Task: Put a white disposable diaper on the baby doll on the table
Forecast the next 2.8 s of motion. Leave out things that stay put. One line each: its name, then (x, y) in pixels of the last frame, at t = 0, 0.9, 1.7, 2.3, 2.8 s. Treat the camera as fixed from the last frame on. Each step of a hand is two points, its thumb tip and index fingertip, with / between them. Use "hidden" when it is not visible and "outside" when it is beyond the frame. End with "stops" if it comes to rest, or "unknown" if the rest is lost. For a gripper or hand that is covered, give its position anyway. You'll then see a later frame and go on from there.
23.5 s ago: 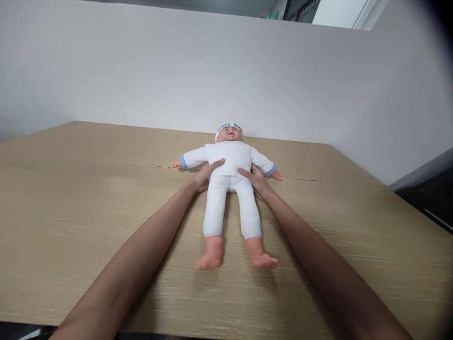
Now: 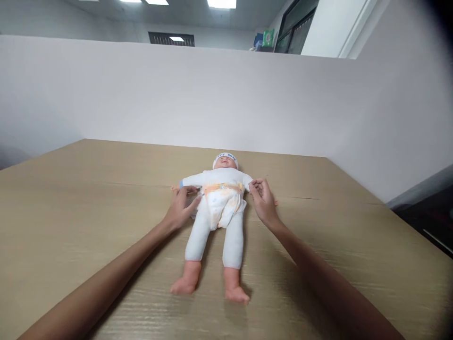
left hand: (201, 196)/(199, 191) (198, 196)/(197, 203) (186, 203)/(182, 210) (187, 189)/(186, 200) (212, 181)/(206, 192)
right hand: (249, 185)/(250, 186) (199, 188)/(204, 186) (205, 205)/(200, 194) (205, 205)/(200, 179) (204, 205)/(207, 169)

